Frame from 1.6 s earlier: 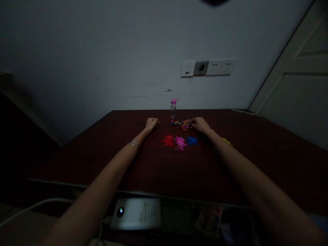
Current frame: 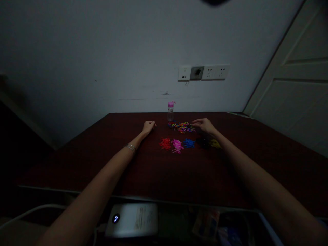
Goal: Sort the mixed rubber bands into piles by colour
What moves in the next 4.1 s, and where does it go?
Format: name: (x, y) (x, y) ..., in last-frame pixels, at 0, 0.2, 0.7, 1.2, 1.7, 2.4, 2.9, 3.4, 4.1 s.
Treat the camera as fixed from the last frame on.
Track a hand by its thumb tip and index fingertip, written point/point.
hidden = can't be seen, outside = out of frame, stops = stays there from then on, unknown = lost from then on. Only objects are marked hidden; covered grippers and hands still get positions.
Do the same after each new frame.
black rubber band: (191, 124) (193, 124) (197, 139) hidden hidden hidden hidden hidden hidden
black rubber band: hidden hidden hidden hidden hidden (178, 126) (202, 141) hidden hidden
left hand: (154, 123)/(156, 127) (154, 123)/(156, 127) (155, 123)/(156, 127) (159, 125)/(159, 127) (168, 128)/(171, 126) (177, 128)/(178, 128) (198, 142)/(201, 143) (169, 122)/(170, 122) (162, 122)/(162, 124)
right hand: (193, 125)/(192, 123) (194, 126)/(193, 124) (198, 138)/(197, 137) (213, 129)/(210, 128) (214, 131)/(211, 129) (214, 131)/(210, 129) (214, 131)/(210, 129) (214, 131)/(211, 129) (199, 130)/(198, 131)

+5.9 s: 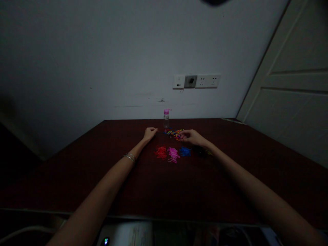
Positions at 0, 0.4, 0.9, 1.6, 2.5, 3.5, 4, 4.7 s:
pink rubber band: (180, 136) (172, 143) hidden hidden hidden hidden hidden hidden
black rubber band: hidden hidden hidden (169, 136) (199, 146) hidden hidden hidden
black rubber band: hidden hidden hidden hidden hidden hidden (188, 135) (195, 144)
left hand: (158, 129)/(158, 132) (158, 129)/(158, 132) (162, 134)/(162, 134) (168, 136)/(169, 136) (198, 144)/(197, 146) (158, 125)/(159, 130) stops
right hand: (182, 141)/(178, 136) (178, 147)/(172, 142) (207, 132)/(206, 131) (209, 135)/(207, 133) (209, 135)/(206, 133) (196, 136)/(194, 134) (190, 137)/(188, 137) (202, 146)/(195, 144)

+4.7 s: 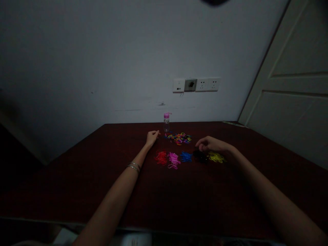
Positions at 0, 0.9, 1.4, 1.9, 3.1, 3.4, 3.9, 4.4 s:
blue rubber band: hidden hidden hidden hidden hidden hidden (170, 143) (180, 152)
left hand: (159, 131)/(160, 135) (173, 142)/(171, 141) (171, 141)/(170, 141) (168, 139)/(168, 140) (164, 134)/(162, 139) (163, 135)/(161, 139) (169, 143)/(169, 143) (177, 154)/(179, 153)
right hand: (203, 150)/(196, 149) (213, 140)/(211, 139) (213, 141)/(210, 140) (213, 141)/(210, 140) (192, 141)/(189, 140) (191, 141)/(188, 140) (192, 140)/(189, 138) (193, 143)/(190, 142)

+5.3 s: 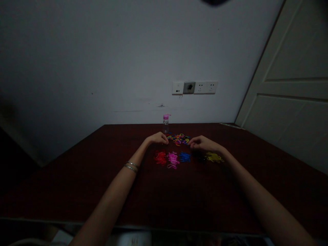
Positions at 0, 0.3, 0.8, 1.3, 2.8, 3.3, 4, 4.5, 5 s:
left hand: (167, 144)/(168, 145) (159, 139)/(159, 140) (163, 139)/(163, 137) (164, 139)/(164, 140) (161, 134)/(161, 137) (161, 134)/(161, 137) (162, 135)/(162, 137) (175, 144)/(176, 143) (175, 145)/(176, 145)
right hand: (192, 147)/(188, 147) (206, 136)/(205, 136) (211, 138)/(210, 138) (211, 139)/(209, 138) (187, 144)/(187, 144) (188, 142)/(187, 143) (191, 144)/(191, 146) (205, 140)/(204, 141) (205, 141)/(204, 142)

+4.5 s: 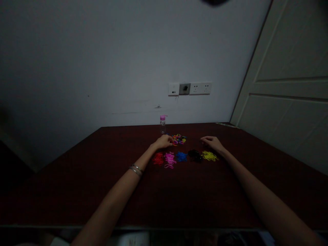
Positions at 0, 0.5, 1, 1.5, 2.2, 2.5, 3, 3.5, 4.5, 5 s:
yellow rubber band: hidden (174, 143) (186, 142) (207, 153) hidden hidden hidden hidden hidden hidden
left hand: (172, 145)/(174, 144) (173, 145)/(174, 146) (184, 143)/(184, 144) (205, 153)/(208, 152) (152, 134)/(152, 135) (154, 134)/(154, 136) (153, 135)/(154, 136) (153, 135)/(154, 136) (155, 138)/(156, 138) (164, 138)/(162, 138)
right hand: (202, 139)/(201, 141) (202, 141)/(201, 142) (202, 140)/(200, 141) (204, 138)/(202, 139) (200, 141)/(199, 141) (193, 143)/(191, 142) (187, 141)/(185, 142) (192, 141)/(192, 142) (200, 142)/(197, 140) (201, 142)/(198, 139)

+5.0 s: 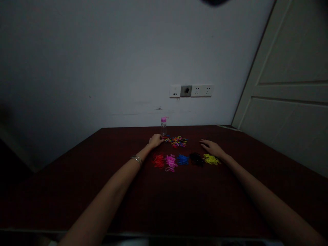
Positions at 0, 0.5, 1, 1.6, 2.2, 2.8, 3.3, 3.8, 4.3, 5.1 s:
pink rubber band: (163, 139) (163, 139) (162, 138) (170, 154) hidden hidden hidden hidden hidden hidden
pink rubber band: hidden hidden hidden hidden hidden hidden (184, 142) (184, 143) (174, 150) hidden
left hand: (164, 140)/(163, 140) (163, 139)/(162, 140) (161, 139)/(162, 139) (168, 155)/(170, 154) (159, 134)/(159, 139) stops
right hand: (202, 145)/(199, 142) (202, 145)/(199, 142) (202, 145)/(199, 142) (202, 145)/(199, 142) (202, 145)/(199, 142) (191, 145)/(188, 145) (186, 145)/(184, 144) (186, 144)/(184, 144) (178, 151)/(174, 150) (190, 142)/(189, 142)

